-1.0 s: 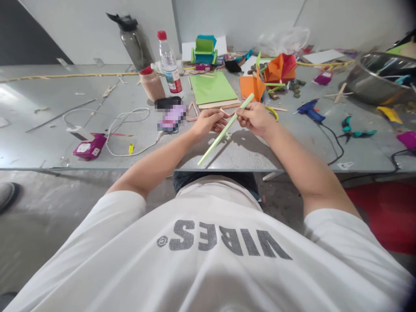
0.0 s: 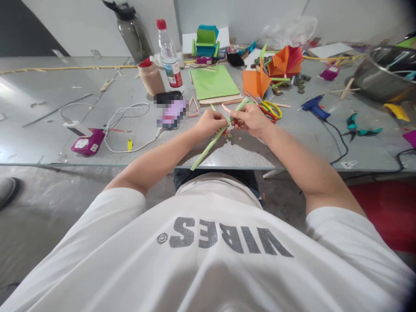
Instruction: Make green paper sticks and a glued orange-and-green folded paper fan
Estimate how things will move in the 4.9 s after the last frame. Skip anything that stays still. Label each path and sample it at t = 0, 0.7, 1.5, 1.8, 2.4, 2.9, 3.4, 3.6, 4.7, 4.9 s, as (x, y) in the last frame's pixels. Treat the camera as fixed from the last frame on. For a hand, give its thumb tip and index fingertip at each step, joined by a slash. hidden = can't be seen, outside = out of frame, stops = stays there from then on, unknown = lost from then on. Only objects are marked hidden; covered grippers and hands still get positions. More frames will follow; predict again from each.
long green folded paper strip: (220, 133) (217, 134) (214, 128) (215, 127) (219, 128) (219, 132) (250, 106) (252, 106) (250, 97) (245, 97)
blue hot glue gun: (315, 107) (315, 107) (315, 107) (315, 107) (315, 107) (315, 107) (315, 107) (315, 107) (340, 71) (300, 71)
left hand: (227, 125)/(225, 127) (229, 121)/(226, 125) (222, 114)/(218, 116) (221, 113)/(219, 116) (224, 111)/(224, 115) (232, 118)/(231, 122) (227, 126)/(230, 126) (226, 121)/(226, 126) (223, 116)/(222, 121) (220, 117)/(219, 121)
right hand: (225, 114)/(233, 117) (225, 117)/(234, 117) (232, 114)/(237, 109) (238, 113)/(244, 105) (276, 78)/(277, 69) (234, 98)/(244, 104) (272, 86)/(275, 90) (274, 84)/(277, 89) (328, 82)/(317, 81) (300, 72)/(288, 90)

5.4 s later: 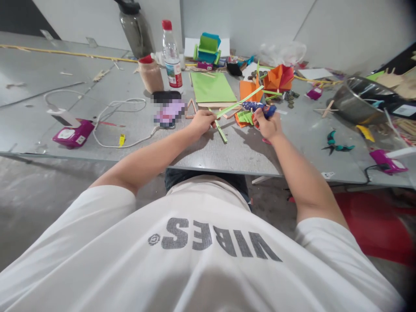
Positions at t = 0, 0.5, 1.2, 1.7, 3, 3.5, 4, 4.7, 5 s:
long green folded paper strip: (240, 102) (241, 105) (240, 107) (240, 108) (241, 109) (243, 106) (245, 104) (250, 97) (256, 94)
blue hot glue gun: (260, 108) (258, 110) (256, 112) (252, 114) (246, 120) (243, 121) (262, 112) (284, 101) (299, 122)

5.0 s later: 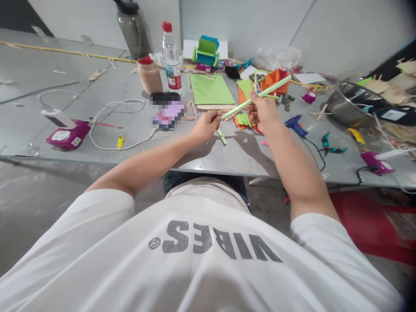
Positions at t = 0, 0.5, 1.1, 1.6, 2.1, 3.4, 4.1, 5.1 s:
long green folded paper strip: (256, 98) (238, 116) (235, 117) (235, 118) (232, 120) (228, 125) (237, 118) (248, 110)
left hand: (218, 119)/(221, 123) (224, 125)/(226, 131) (224, 126)/(225, 130) (223, 126)/(224, 129) (221, 126)/(222, 129) (225, 127)/(225, 131) stops
right hand: (244, 92)/(250, 105) (227, 116)/(236, 118) (220, 123)/(229, 124) (220, 122)/(229, 123) (224, 117)/(229, 123) (224, 113)/(233, 122) (223, 120)/(230, 124) (227, 121)/(233, 121)

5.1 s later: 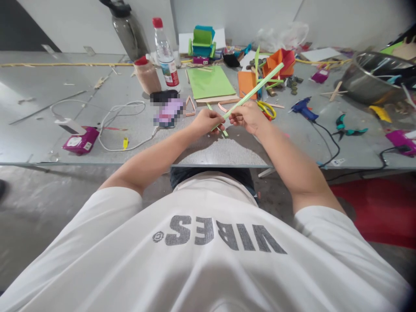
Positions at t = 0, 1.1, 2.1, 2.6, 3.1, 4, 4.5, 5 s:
long green folded paper strip: (247, 97) (259, 92) (249, 90) (248, 88) (247, 90) (239, 84) (239, 88) (237, 91)
blue hot glue gun: (304, 108) (304, 108) (300, 107) (313, 106) (341, 76) (245, 96) stops
left hand: (223, 120)/(224, 124) (217, 113)/(221, 114) (213, 108)/(213, 107) (213, 107)/(213, 107) (212, 108)/(212, 107) (208, 103)/(207, 103) (209, 103)/(210, 102) (211, 103)/(211, 103)
right hand: (226, 112)/(232, 111) (249, 80)/(249, 96) (296, 112)/(297, 106) (305, 118)/(322, 106) (322, 88)/(322, 82) (245, 96)/(243, 112) (242, 99)/(244, 113) (241, 99)/(244, 112)

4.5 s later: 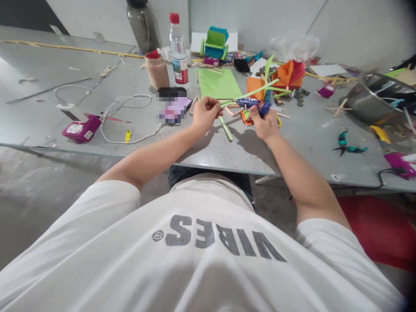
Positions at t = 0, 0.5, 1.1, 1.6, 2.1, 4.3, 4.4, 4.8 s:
long green folded paper strip: (249, 94) (246, 96) (246, 98) (247, 102) (231, 107) (261, 106) (259, 106) (260, 101)
blue hot glue gun: (254, 104) (254, 105) (253, 106) (250, 109) hidden (383, 79) (356, 95) (312, 120)
right hand: (251, 105)/(251, 119) (251, 105)/(251, 118) (248, 106)/(249, 117) (243, 107)/(246, 118) unknown

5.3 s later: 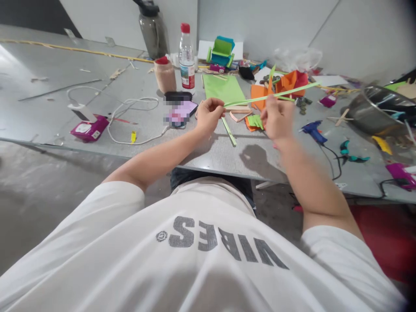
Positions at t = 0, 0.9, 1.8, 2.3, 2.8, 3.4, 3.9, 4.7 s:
long green folded paper strip: (270, 96) (278, 101) (273, 90) (275, 86) (280, 85) (279, 84) (279, 83) (288, 84)
left hand: (219, 109)/(221, 106) (232, 111)/(230, 119) (235, 125)/(232, 128) (235, 125)/(229, 129) (236, 122)/(231, 127) (231, 129)/(233, 130) (234, 130)/(232, 133) (229, 124)/(227, 129)
right hand: (266, 91)/(263, 117) (240, 113)/(248, 115) (231, 112)/(239, 119) (233, 109)/(243, 116) (236, 104)/(248, 113) (240, 103)/(253, 112) (239, 104)/(252, 111) (250, 97)/(257, 110)

